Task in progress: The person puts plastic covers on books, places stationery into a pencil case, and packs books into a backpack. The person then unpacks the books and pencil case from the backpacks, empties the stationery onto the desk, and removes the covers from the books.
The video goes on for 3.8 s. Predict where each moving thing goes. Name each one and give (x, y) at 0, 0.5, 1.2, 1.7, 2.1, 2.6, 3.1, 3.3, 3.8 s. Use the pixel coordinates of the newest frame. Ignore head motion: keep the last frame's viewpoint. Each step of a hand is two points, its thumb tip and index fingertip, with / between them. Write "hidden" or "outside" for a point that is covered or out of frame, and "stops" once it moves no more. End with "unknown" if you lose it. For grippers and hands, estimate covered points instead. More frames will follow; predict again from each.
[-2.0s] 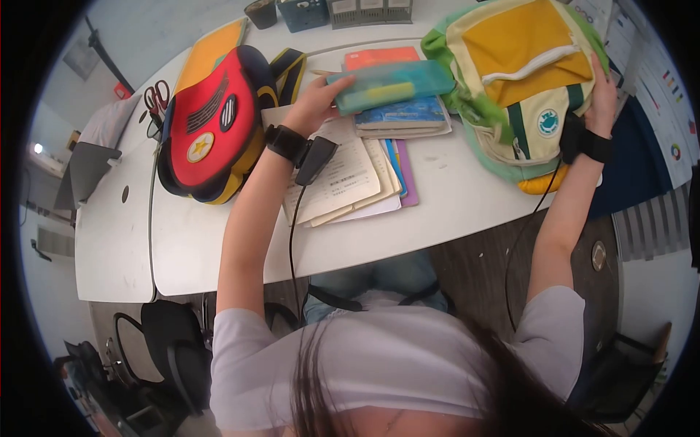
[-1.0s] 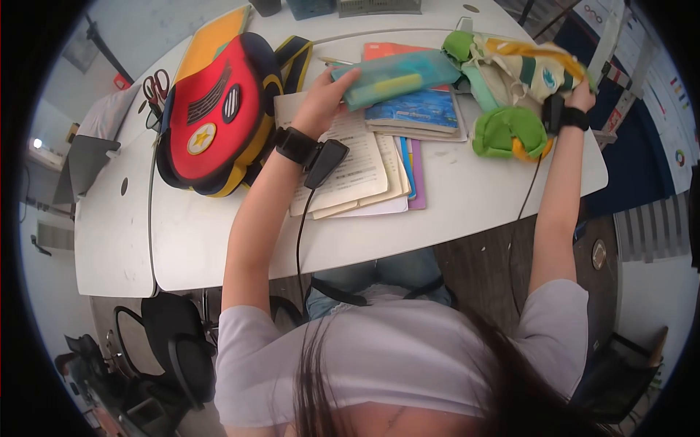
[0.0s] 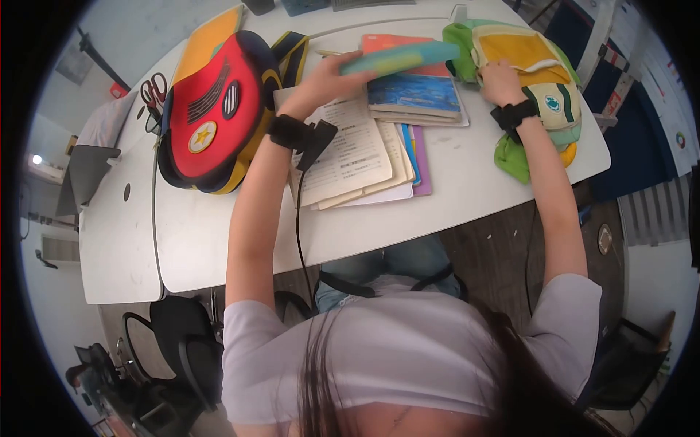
translucent teal pencil case: (400, 59) (382, 37) (385, 91) (381, 88) (377, 89) (377, 88) (383, 91) (383, 87) (382, 78)
left hand: (372, 80)/(362, 54) (367, 64)/(346, 38) (345, 113)/(358, 61) (365, 107)/(364, 66) (361, 106)/(364, 68) (346, 86)/(343, 64) (351, 77)/(352, 65) (360, 70)/(355, 65) (354, 49)/(348, 55)
right hand: (489, 85)/(487, 76) (410, 37)/(396, 38) (394, 65)/(379, 63) (397, 102)/(379, 78) (396, 102)/(379, 77) (408, 71)/(395, 54) (415, 103)/(406, 77) (407, 105)/(400, 72) (400, 106)/(401, 74)

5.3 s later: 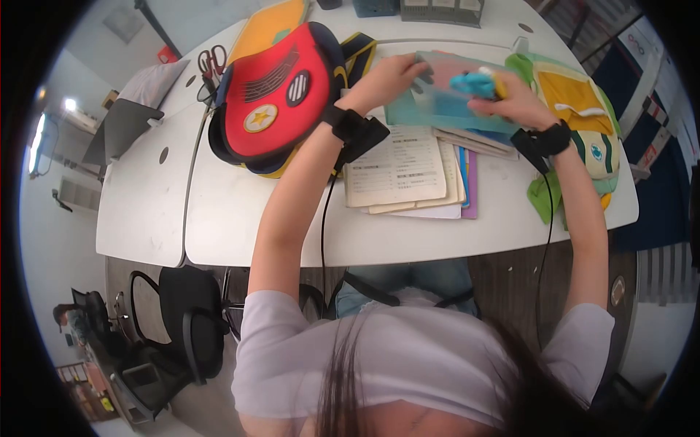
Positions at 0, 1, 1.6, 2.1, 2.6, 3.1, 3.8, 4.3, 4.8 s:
translucent teal pencil case: (443, 96) (408, 129) (405, 134) (429, 29) (385, 40) (391, 43) stops
stationery bunch with blue scissors and yellow pen: (479, 84) (388, 80) (386, 86) stops
red and navy backpack: (277, 96) (277, 96) (277, 96) (277, 96) (282, 99) (264, 106) stops
orange and blue book: (472, 115) (472, 115) (472, 115) (472, 115) (472, 115) (472, 115) (472, 115) (485, 92) (460, 89)
clear plastic book cover: (468, 83) (468, 83) (468, 83) (468, 83) (468, 83) (468, 83) (468, 83) (475, 70) (415, 56)
left hand: (428, 68)/(425, 71) (372, 128)/(390, 106) (371, 121)/(377, 109) (321, 99)/(330, 78) (225, 116)/(202, 115) (200, 143)/(194, 142) (446, 119)/(450, 94) (477, 106)/(467, 76) (389, 52)/(389, 47)
right hand: (474, 106)/(477, 90) (395, 72)/(381, 62) (458, 100)/(440, 92) (468, 28)/(469, 32) (397, 43)/(405, 35) (424, 55)/(421, 39) (509, 97)/(502, 97) (517, 83)/(499, 75) (461, 118)/(454, 93)

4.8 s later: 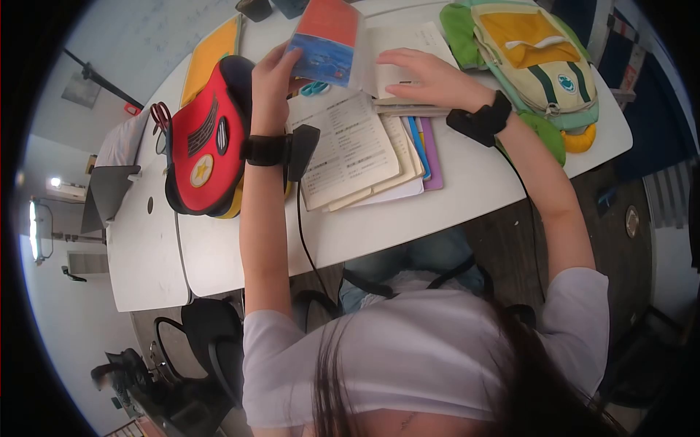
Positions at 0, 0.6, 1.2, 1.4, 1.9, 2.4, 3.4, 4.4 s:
orange and blue book: (377, 60) (374, 64) (382, 59) (417, 50) (415, 64) (418, 62) (439, 19) (458, 20)
clear plastic book cover: (328, 44) (317, 51) (310, 54) (320, 53) (331, 44) (330, 43) (432, 27) (461, 28)
left hand: (299, 50)/(302, 44) (267, 58)/(277, 48) (269, 67)/(280, 57) (272, 67)/(281, 56) (295, 56)/(291, 39) (285, 52)/(282, 32) (376, 28)/(373, 32) (401, 62)/(355, 20)
right hand: (393, 88)/(380, 65) (374, 100)/(371, 64) (388, 73)/(393, 60) (433, 64)/(433, 72) (399, 89)/(406, 54) (396, 98)/(381, 58) (510, 42)/(499, 30) (493, 47)/(494, 40)

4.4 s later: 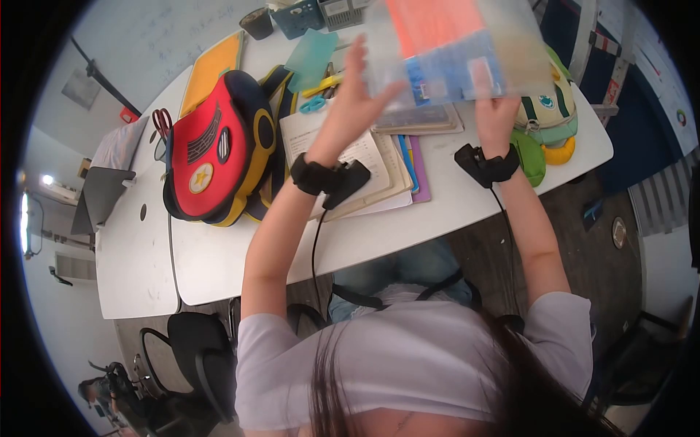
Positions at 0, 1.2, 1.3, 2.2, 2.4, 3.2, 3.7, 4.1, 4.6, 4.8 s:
orange and blue book: (446, 46) (499, 37) (480, 42) (367, 130) (367, 130) (367, 130) (363, 117) (478, 43) (499, 65) (501, 65)
clear plastic book cover: (448, 52) (330, 48) (287, 49) (352, 53) (402, 48) (449, 50) stops
purple spiral notebook: (413, 116) (413, 116) (413, 116) (413, 116) (413, 116) (413, 116) (413, 116) (413, 116) (400, 90) (388, 75)
clear plastic notebook cover: hidden (402, 96) (402, 96) (402, 96) (402, 96) (402, 96) (402, 96) (402, 96) (400, 89) (388, 75)
left hand: (395, 83)/(356, 44) (275, 54)/(277, 53) (239, 53)/(244, 47) (306, 44)/(314, 43) (372, 49)/(376, 44) (370, 117)/(360, 87) (322, 83)/(302, 64) (360, 70)/(342, 58) (378, 89)/(361, 88) (356, 68)/(342, 65)
right hand: (476, 69)/(477, 63) (536, 58)/(528, 53) (505, 51)/(506, 47) (421, 91)/(431, 32) (461, 57)/(459, 25) (429, 111)/(425, 78) (400, 113)/(400, 99) (510, 37)/(504, 37) (476, 58)/(482, 41) (454, 64)/(456, 50)

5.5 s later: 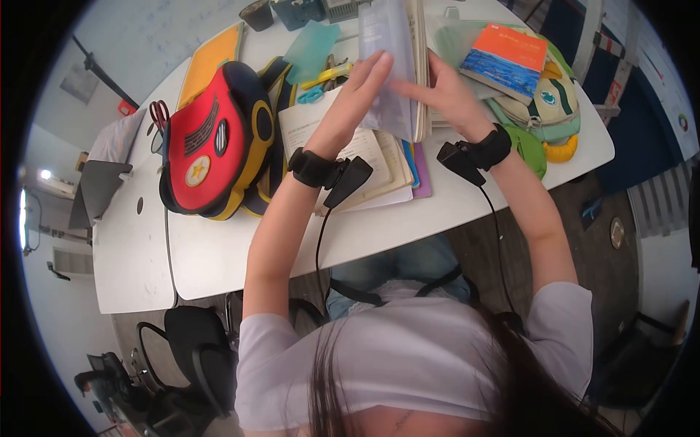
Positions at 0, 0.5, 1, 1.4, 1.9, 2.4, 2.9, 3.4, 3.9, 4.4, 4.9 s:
purple spiral notebook: (394, 63) (397, 68) (409, 84) (399, 80) (388, 88) (340, 77) (331, 68) (313, 80) (318, 103) (305, 105) (343, 101)
clear plastic notebook cover: (388, 63) (385, 68) (312, 71) (288, 60) (288, 58) hidden hidden hidden hidden hidden (338, 101)
left hand: (390, 63)/(377, 54) (352, 60)/(367, 58) (262, 64)/(271, 70) (259, 66)/(273, 66) (273, 63)/(279, 67) (282, 70)/(305, 63) (290, 79)/(304, 77) (313, 106)/(330, 94) (266, 99)/(299, 94) (258, 105)/(255, 87) (312, 114)/(298, 93)
right hand: (398, 83)/(398, 52) (415, 70)/(407, 57) (449, 70)/(438, 64) (472, 64)/(446, 55) (450, 53)/(412, 47) (407, 41)/(387, 38) (417, 38)/(396, 40) (397, 41)/(369, 46) (394, 65)/(378, 71) (397, 65)/(382, 70) (402, 61)/(381, 68)

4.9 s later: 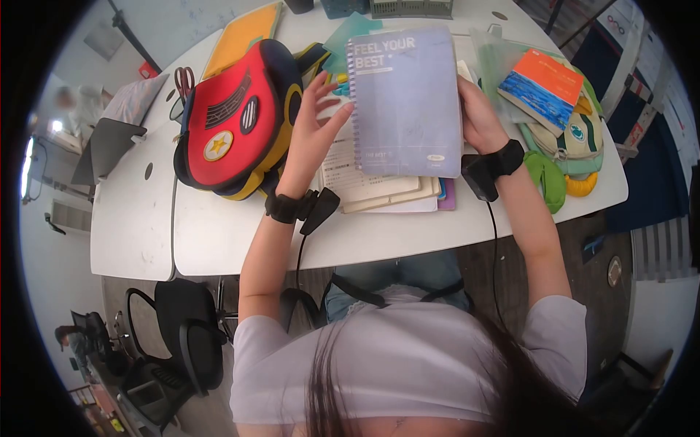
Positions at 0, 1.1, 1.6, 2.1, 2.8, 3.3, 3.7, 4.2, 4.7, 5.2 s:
purple spiral notebook: (405, 104) (403, 87) (397, 90) (388, 99) (369, 88) (330, 77) (360, 97) (341, 91) (349, 72) (438, 66)
clear plastic notebook cover: (405, 104) (305, 55) (386, 88) (388, 101) (451, 87) (455, 74) (436, 69) (426, 59) (454, 56) (486, 46)
left hand: (355, 108)/(341, 83) (356, 120)/(354, 95) (349, 103)/(342, 82) (347, 108)/(354, 103) (323, 98)/(330, 90) (284, 91)/(291, 83) (318, 105)/(306, 90) (297, 105)/(282, 82) (303, 81)/(287, 59) (406, 57)/(378, 33)
right hand: (451, 72)/(429, 74) (432, 90)/(423, 74) (449, 68)/(425, 70) (447, 71)/(423, 75) (453, 73)/(441, 74) (501, 59)/(507, 56) (417, 113)/(417, 75) (448, 71)/(449, 70) (484, 62)/(476, 62) (491, 80)/(478, 75)

